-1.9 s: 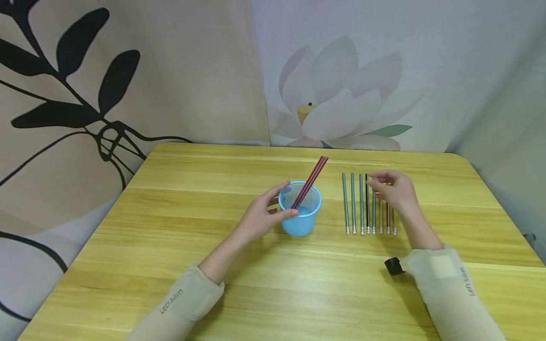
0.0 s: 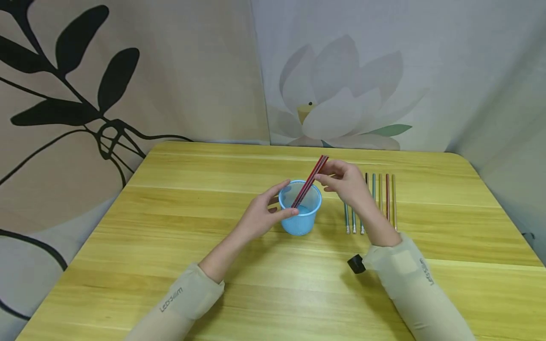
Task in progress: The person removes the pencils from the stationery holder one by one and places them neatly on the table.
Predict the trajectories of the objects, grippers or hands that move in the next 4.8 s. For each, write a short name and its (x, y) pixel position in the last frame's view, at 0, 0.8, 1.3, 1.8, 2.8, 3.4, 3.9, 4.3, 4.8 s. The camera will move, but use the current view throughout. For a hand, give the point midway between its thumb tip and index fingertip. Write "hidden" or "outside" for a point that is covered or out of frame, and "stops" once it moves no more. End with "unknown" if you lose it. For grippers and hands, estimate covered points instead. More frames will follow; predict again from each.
red striped pencil: (311, 183) (313, 184) (321, 176) (330, 170) (370, 149) (394, 154) (406, 166) (411, 176) (411, 185)
right hand: (311, 173) (313, 172) (322, 164) (333, 155) (376, 134) (398, 137) (406, 147) (408, 155) (405, 166)

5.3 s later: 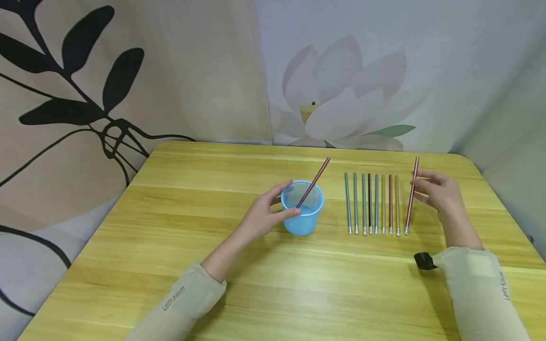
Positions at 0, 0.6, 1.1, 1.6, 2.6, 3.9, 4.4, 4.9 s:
red striped pencil: (412, 196) (410, 202) (407, 205) stops
right hand: (406, 177) (402, 184) (401, 189) (400, 190) (396, 182) (350, 169) (333, 168) (319, 170)

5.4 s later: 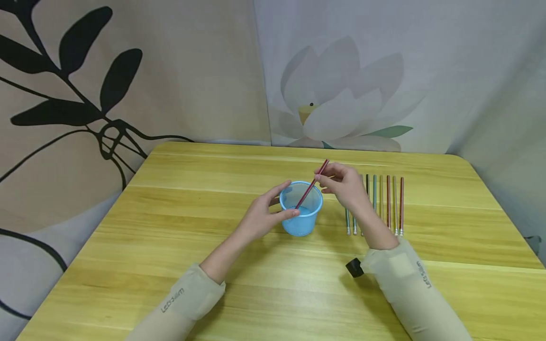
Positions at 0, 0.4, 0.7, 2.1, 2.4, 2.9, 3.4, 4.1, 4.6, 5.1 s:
red striped pencil: (311, 185) (313, 182) (319, 178) (391, 165) (409, 174) (418, 187) (419, 195) (417, 201) (414, 205) (411, 207)
right hand: (311, 175) (316, 170) (324, 163) (397, 142) (408, 145) (417, 157) (416, 167) (412, 178) (409, 185) (407, 186)

